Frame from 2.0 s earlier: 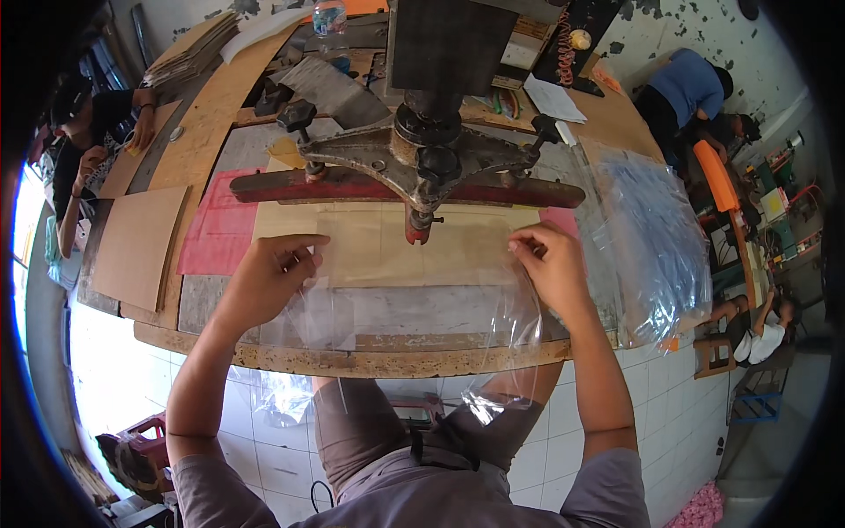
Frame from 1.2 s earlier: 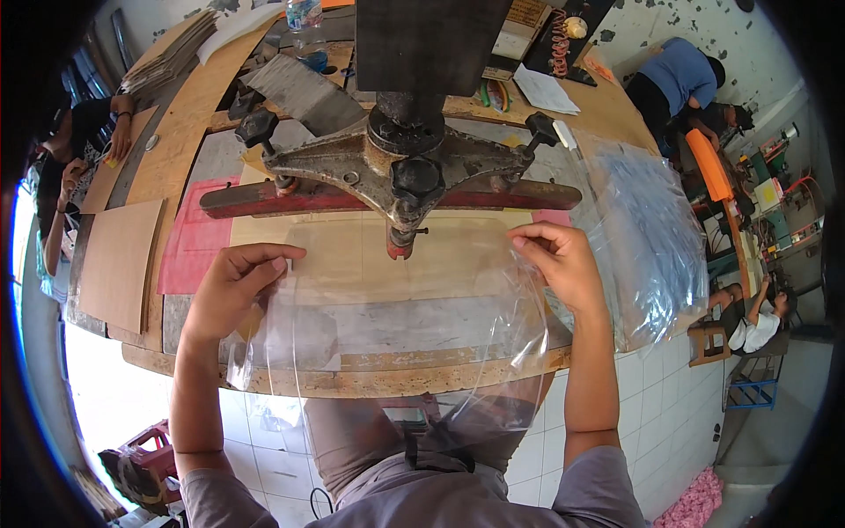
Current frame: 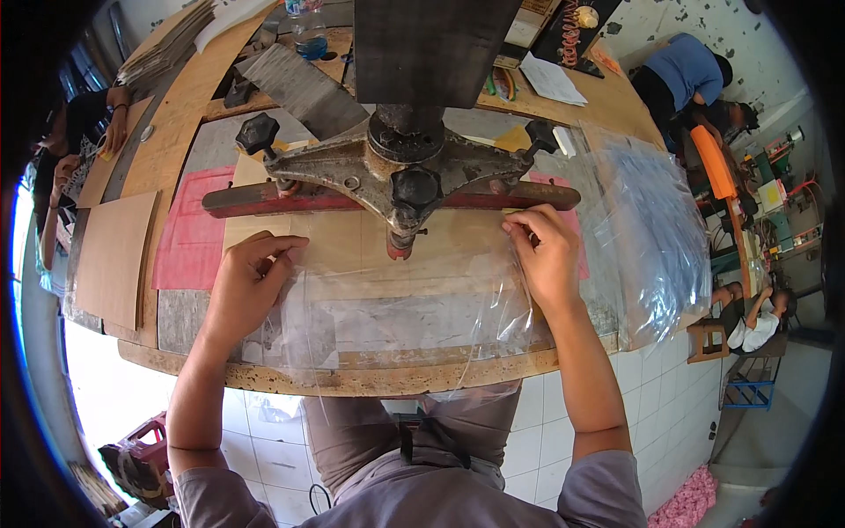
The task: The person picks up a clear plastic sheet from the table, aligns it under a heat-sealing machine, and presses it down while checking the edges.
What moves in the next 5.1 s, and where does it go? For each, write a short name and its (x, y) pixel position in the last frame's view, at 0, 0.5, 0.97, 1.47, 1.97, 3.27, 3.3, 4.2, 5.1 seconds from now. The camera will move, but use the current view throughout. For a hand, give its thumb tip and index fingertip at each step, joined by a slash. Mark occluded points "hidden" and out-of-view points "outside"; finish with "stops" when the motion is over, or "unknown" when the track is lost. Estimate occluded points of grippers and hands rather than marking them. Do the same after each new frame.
clear plastic sheet: (407, 301) (398, 313) (399, 316) (397, 316) (399, 311) (374, 337) (373, 337) (385, 336) (382, 337)
left hand: (291, 255)/(302, 246) (289, 257)/(303, 239) (288, 257)/(303, 239) (290, 257)/(303, 240) (286, 260)/(303, 240) (180, 307)/(182, 300) (180, 307)/(183, 301) (176, 309)/(183, 302) (173, 311)/(182, 308)
right hand: (514, 226)/(513, 218) (515, 227)/(515, 218) (516, 223)/(516, 218) (516, 224)/(516, 217) (516, 226)/(515, 218) (575, 305)/(573, 303) stops

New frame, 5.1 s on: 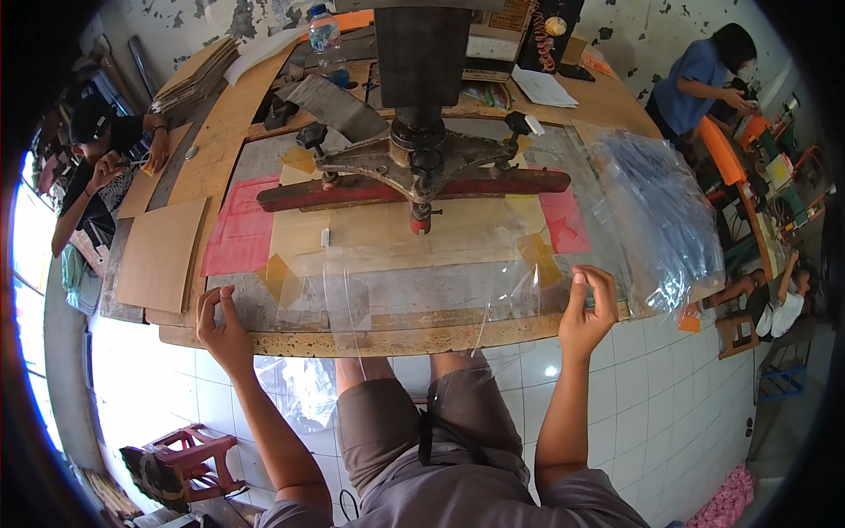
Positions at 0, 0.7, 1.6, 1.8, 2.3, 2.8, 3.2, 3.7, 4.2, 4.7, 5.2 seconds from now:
clear plastic sheet: (409, 301) (410, 301) (408, 301) (406, 304) (410, 296) (404, 295) (449, 317) (457, 187) (398, 108) (428, 134) (453, 130)
left hand: (223, 291)/(230, 290) (224, 292)/(230, 290) (226, 292)/(231, 291) (225, 292)/(231, 293) (236, 286)/(239, 290) (235, 288)/(239, 294) (328, 302)/(300, 249) (255, 121)/(252, 54) (214, 62)/(189, 4) (252, 77)/(223, 9) (273, 81)/(252, 21)
right hand: (579, 274)/(577, 271) (580, 274)/(577, 272) (581, 274)/(578, 272) (579, 273)/(578, 271) (545, 232)/(544, 229) (528, 211)/(526, 208) (597, 272)/(592, 256) (721, 116)/(689, 83) (694, 50)/(666, 35) (679, 64)/(664, 52) (707, 69)/(696, 68)

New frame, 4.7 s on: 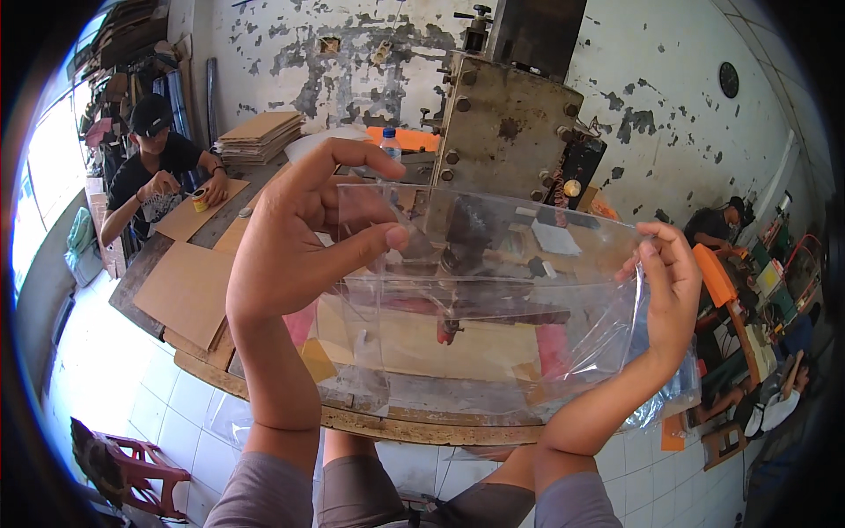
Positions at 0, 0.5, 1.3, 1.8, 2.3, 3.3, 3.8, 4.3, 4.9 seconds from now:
clear plastic sheet: (482, 293) (495, 292) (485, 308) (479, 318) (479, 315) (489, 302) (492, 287) (491, 277) (503, 254)
left hand: (396, 231)/(384, 169) (395, 229)/(388, 177) (398, 225)/(392, 208) (419, 220)/(413, 224) (408, 210)/(431, 188) (380, 177)/(384, 161) (374, 190)/(384, 156) (365, 175)/(370, 142) (339, 160)/(357, 147)
right hand: (645, 241)/(637, 232) (663, 242)/(657, 241) (661, 247)/(650, 249) (654, 247)/(642, 248) (653, 240)/(640, 243) (661, 228)/(650, 231) (657, 216)/(643, 222) (655, 218)/(642, 220) (707, 236)/(694, 227)

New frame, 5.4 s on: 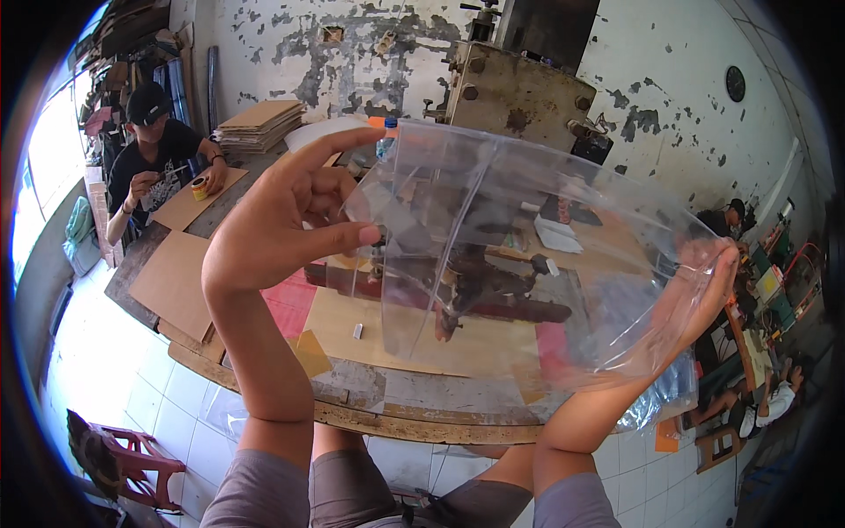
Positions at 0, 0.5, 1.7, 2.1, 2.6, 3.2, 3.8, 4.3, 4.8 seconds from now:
clear plastic sheet: (526, 257) (472, 262) (429, 265) (407, 257) (499, 364) (595, 418) (505, 306) (493, 281) (493, 290)
left hand: (372, 232)/(374, 144) (327, 185)/(312, 152) (257, 348)/(329, 295) (227, 351)/(329, 311) (113, 235)/(272, 245) (518, 363)/(535, 289) (405, 250)/(410, 217) (398, 203)/(375, 200) (404, 186)/(400, 165)
right hand: (730, 255)/(715, 245) (694, 258)/(679, 246) (567, 425)/(572, 240) (531, 404)/(539, 247) (624, 313)/(625, 278) (696, 370)/(685, 380) (652, 348)/(666, 198) (652, 222)/(665, 187) (660, 263)/(672, 240)

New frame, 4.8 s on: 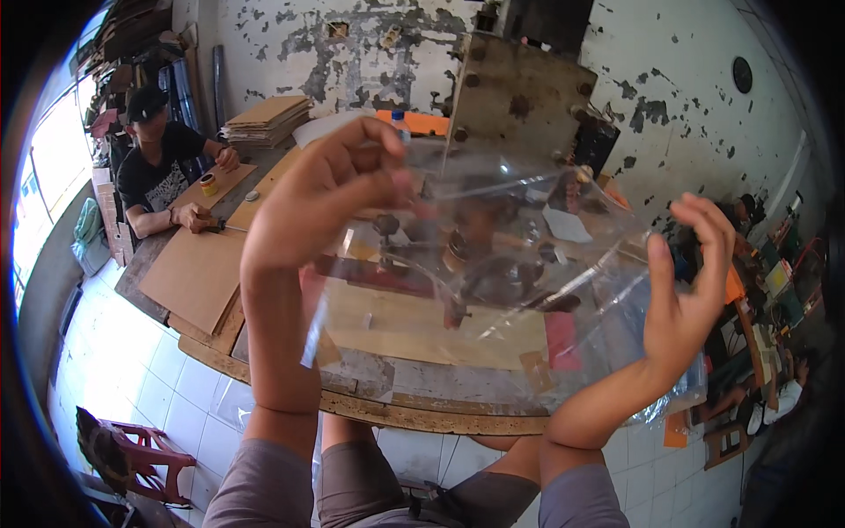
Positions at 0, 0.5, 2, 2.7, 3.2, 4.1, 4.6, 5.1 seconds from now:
clear plastic sheet: (488, 277) (493, 282) (464, 286) (461, 315) (460, 311) (495, 306) (520, 327) (456, 326)
left hand: (397, 176)/(394, 156) (359, 171)/(355, 130) (391, 176)/(397, 148) (447, 223)/(457, 159) (412, 172)/(433, 139) (427, 166)/(445, 155) (491, 203)/(504, 193) (456, 269)/(437, 247)
right hand: (658, 248)/(669, 224) (658, 506)/(646, 525) (555, 248)/(557, 226) (591, 271)/(609, 256) (592, 267)/(621, 247) (648, 249)/(663, 254) (640, 268)/(642, 225) (522, 288)/(534, 258)

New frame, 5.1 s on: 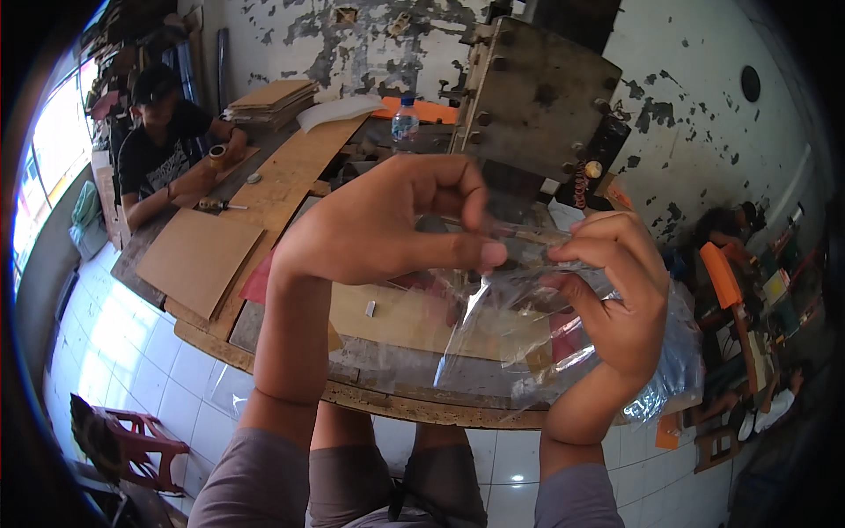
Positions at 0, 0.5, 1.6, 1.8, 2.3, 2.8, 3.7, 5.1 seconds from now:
clear plastic sheet: (488, 317) (506, 302) (466, 279) (463, 280) (486, 302) (490, 326) (506, 334) (512, 329)
left hand: (496, 257)/(475, 234) (520, 231)/(521, 227) (332, 78)/(428, 123) (337, 79)/(422, 138) (463, 133)/(500, 190) (530, 249)/(522, 257) (532, 246)/(508, 281) (553, 221)/(540, 286)
right hand: (554, 282)/(571, 252) (555, 282)/(574, 253) (613, 295)/(638, 234) (626, 287)/(635, 246) (595, 307)/(640, 219) (568, 316)/(578, 244) (557, 278)/(561, 237) (577, 268)/(579, 251)

